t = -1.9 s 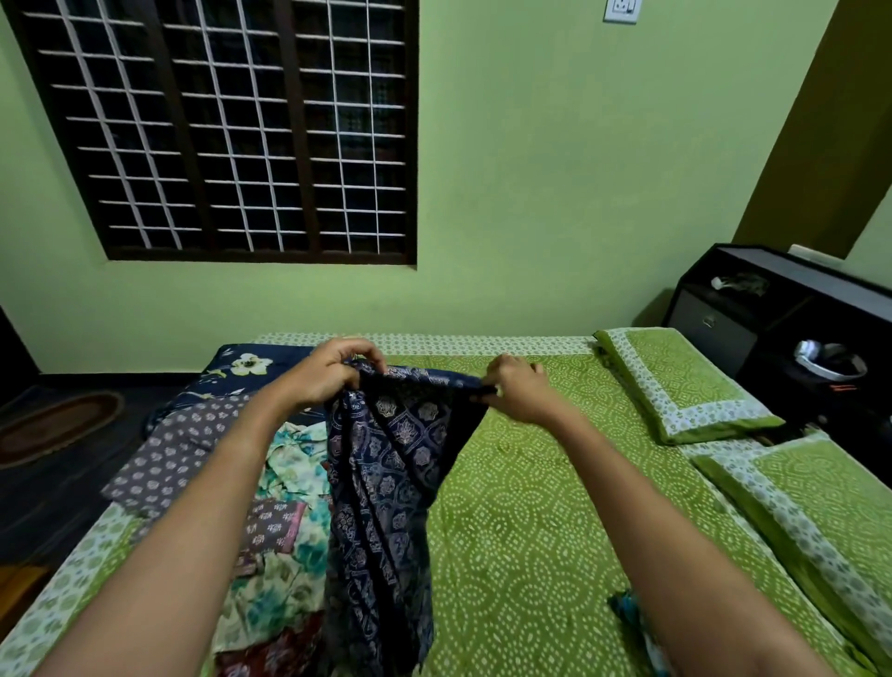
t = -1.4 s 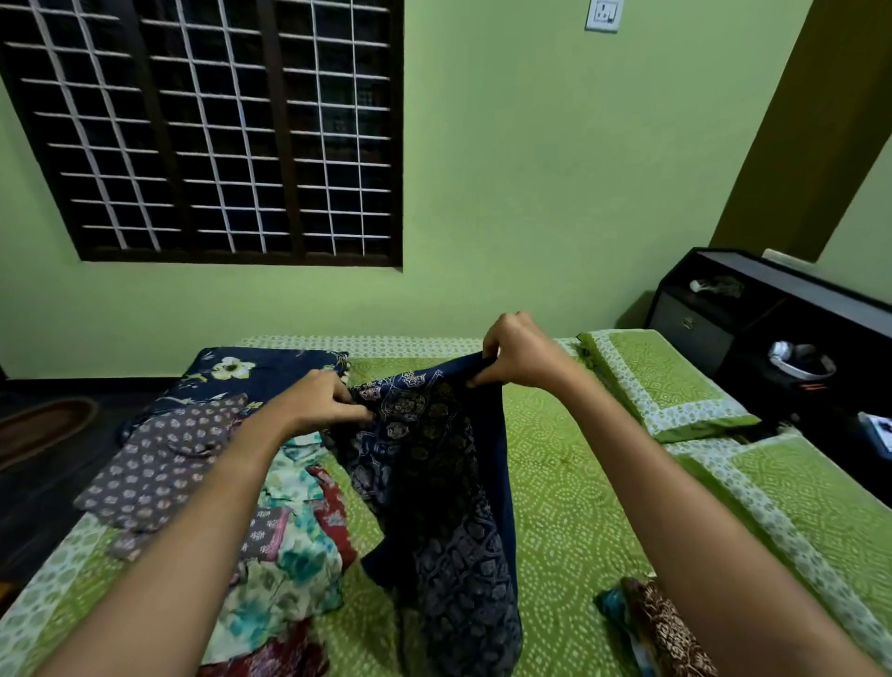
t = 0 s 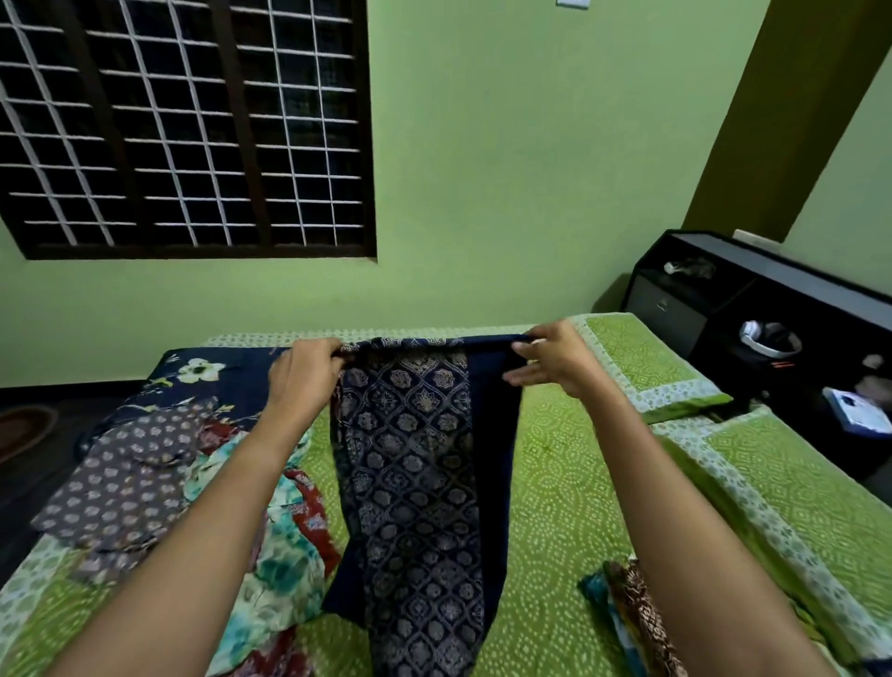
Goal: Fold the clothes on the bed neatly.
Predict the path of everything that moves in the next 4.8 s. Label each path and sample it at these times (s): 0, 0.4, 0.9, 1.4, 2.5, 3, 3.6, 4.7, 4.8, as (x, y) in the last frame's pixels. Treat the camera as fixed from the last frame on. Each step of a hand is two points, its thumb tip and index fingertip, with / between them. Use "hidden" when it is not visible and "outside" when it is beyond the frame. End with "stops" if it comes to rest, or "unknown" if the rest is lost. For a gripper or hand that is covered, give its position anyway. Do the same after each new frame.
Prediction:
navy blue patterned top: (422, 489) (430, 388) (450, 440) (459, 594) (460, 652) (457, 654) (457, 643) (463, 650) (464, 649)
left hand: (334, 354)/(333, 351) (380, 306)/(382, 290) (404, 454)/(405, 442) outside outside outside (404, 604)/(397, 608) (445, 667)/(436, 637) outside/(416, 661)
right hand: (514, 351)/(520, 342) (516, 299)/(520, 296) (541, 452)/(540, 451) outside outside outside (423, 641)/(425, 607) (484, 674)/(486, 657) outside/(505, 676)

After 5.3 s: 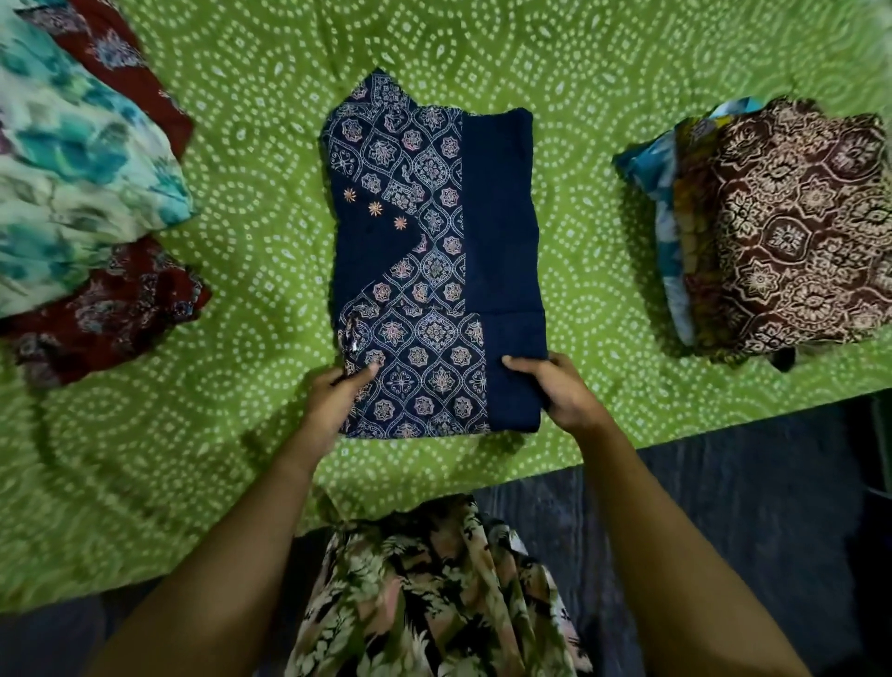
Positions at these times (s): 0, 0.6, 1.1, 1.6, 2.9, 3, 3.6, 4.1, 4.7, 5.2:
navy blue patterned top: (436, 268) (434, 266) (431, 254) (424, 257) (782, 215) (802, 188) stops
left hand: (381, 364)/(370, 371) (319, 306)/(346, 310) (387, 235)/(376, 229) (409, 282)/(430, 344) (783, 172)/(776, 188) (732, 148)/(736, 168) outside outside outside outside
right hand: (500, 367)/(503, 356) (558, 306)/(536, 302) (499, 227)/(515, 245) (484, 255)/(476, 244) outside/(828, 242) (871, 206)/(788, 210) (128, 76)/(123, 123) outside outside/(11, 163) outside

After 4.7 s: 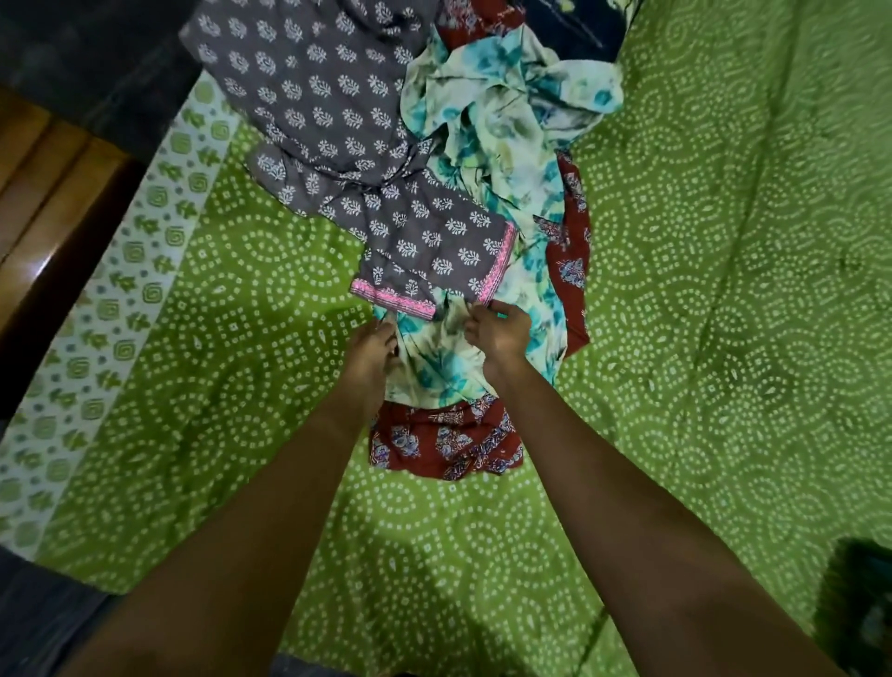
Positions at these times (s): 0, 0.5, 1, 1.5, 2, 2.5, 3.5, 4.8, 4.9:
grey printed top with pink trim: (355, 140) (350, 119) (433, 178) outside outside outside hidden outside outside
left hand: (393, 325)/(394, 325) (416, 319)/(390, 283) (529, 293)/(532, 264) unknown
right hand: (469, 310)/(472, 310) (464, 304)/(467, 304) (624, 346)/(642, 328) unknown

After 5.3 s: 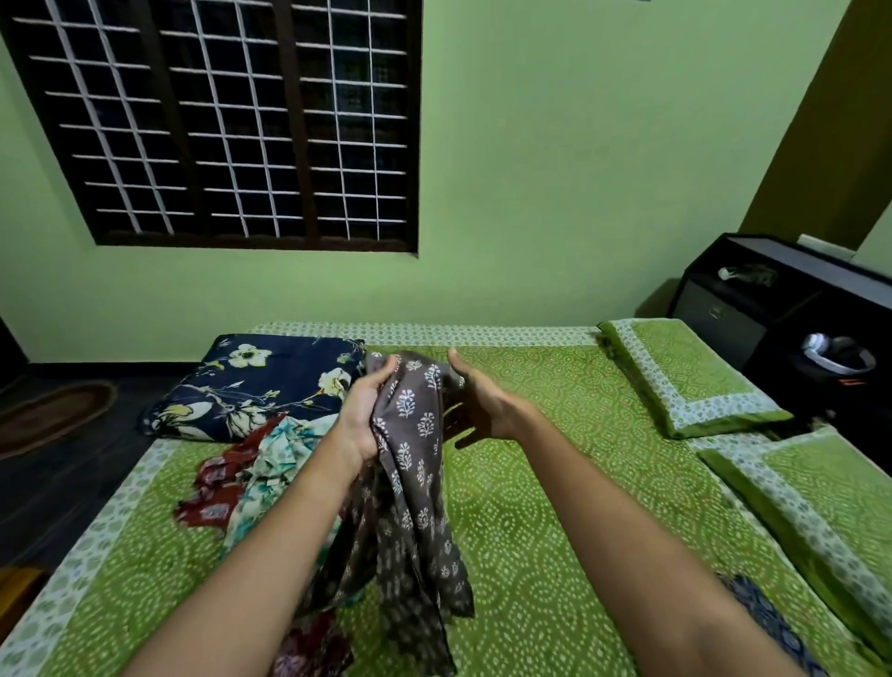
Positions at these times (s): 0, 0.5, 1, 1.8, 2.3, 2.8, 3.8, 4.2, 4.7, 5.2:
grey printed top with pink trim: (407, 503) (394, 448) (384, 441) (432, 503) (430, 442) (431, 488) (421, 487) (464, 481) (461, 471) (467, 464)
left hand: (401, 360)/(429, 376) (371, 325)/(403, 343) (341, 315)/(372, 338) (288, 375)/(286, 395) (274, 276)/(273, 291) (426, 297)/(431, 324) (405, 316)/(391, 308) (430, 399)/(442, 361) (425, 388)/(414, 397) (418, 379)/(420, 354)
right hand: (450, 349)/(430, 417) (414, 345)/(398, 367) (414, 358)/(404, 381) (548, 342)/(546, 354) (582, 320)/(581, 342) (426, 321)/(434, 306) (428, 364)/(436, 357) (472, 348)/(475, 333) (532, 383)/(540, 365) (544, 361)/(550, 331)

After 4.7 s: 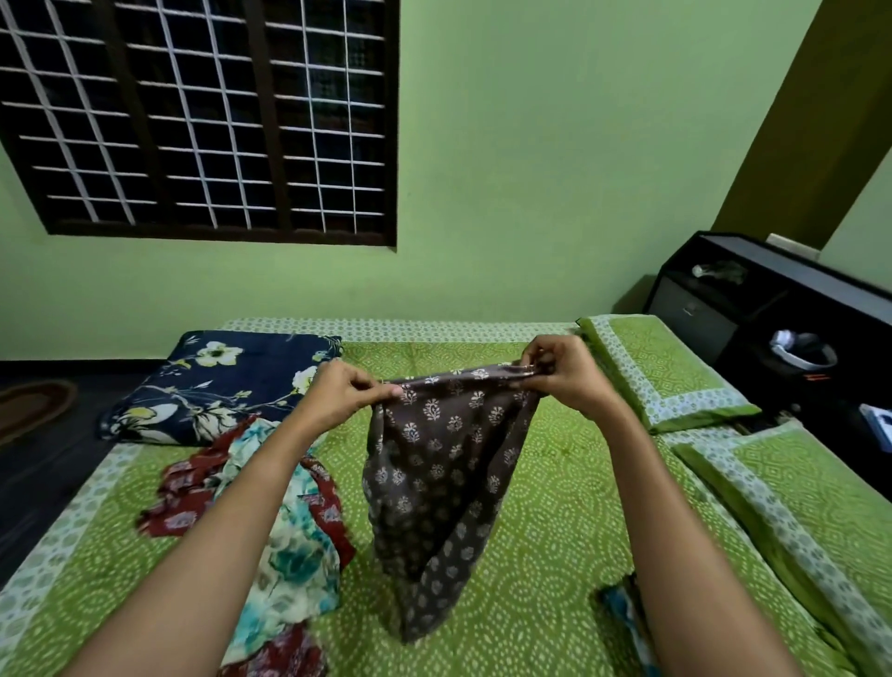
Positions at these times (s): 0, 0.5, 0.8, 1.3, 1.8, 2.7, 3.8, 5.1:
grey printed top with pink trim: (439, 482) (446, 474) (449, 495) (473, 398) (474, 544) (463, 628) stops
left hand: (402, 394)/(389, 404) (394, 385)/(396, 358) (400, 364)/(405, 368) (425, 362)/(433, 352) (421, 636)/(432, 627) outside (497, 618)/(495, 611) (434, 555)/(431, 547)
right hand: (513, 389)/(521, 370) (525, 365)/(531, 334) (523, 361)/(525, 359) (553, 368)/(551, 358) (545, 635)/(539, 639) (460, 674)/outside (499, 643)/(486, 655) (473, 582)/(474, 574)

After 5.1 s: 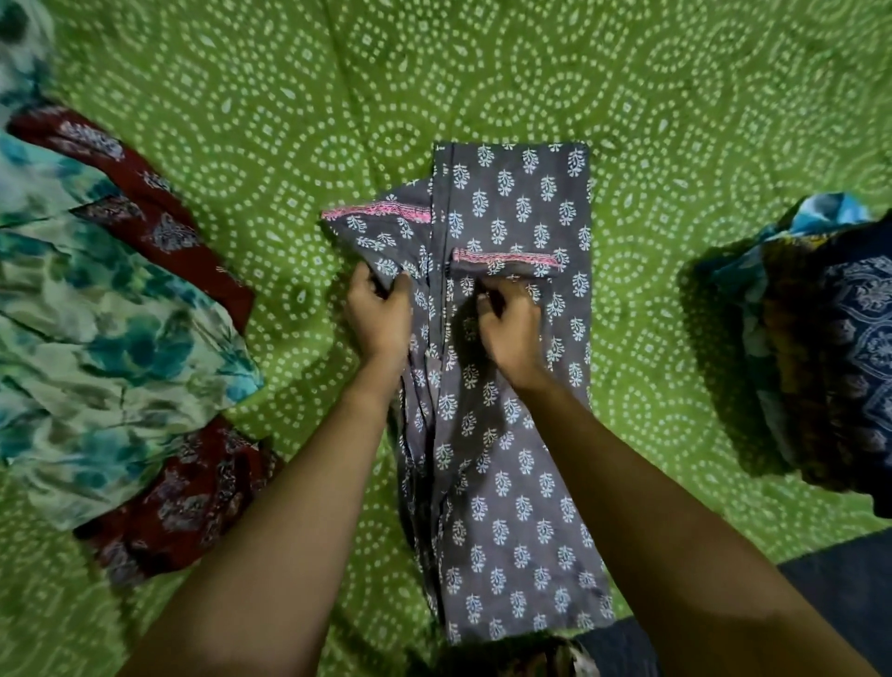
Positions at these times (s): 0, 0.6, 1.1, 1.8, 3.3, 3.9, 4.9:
grey printed top with pink trim: (488, 377) (513, 387) (510, 381) (511, 410) (524, 416) (530, 426) (537, 444)
left hand: (405, 276)/(396, 264) (510, 376)/(519, 324) (504, 488)/(497, 442) (469, 579)/(415, 553) (453, 542)/(463, 510) (507, 502)/(516, 441) (490, 418)/(494, 375)
right hand: (485, 300)/(484, 282) (537, 347)/(530, 321) (552, 482)/(545, 436) (561, 576)/(569, 542) (586, 551)/(577, 552) (576, 477)/(572, 414) (595, 425)/(581, 392)

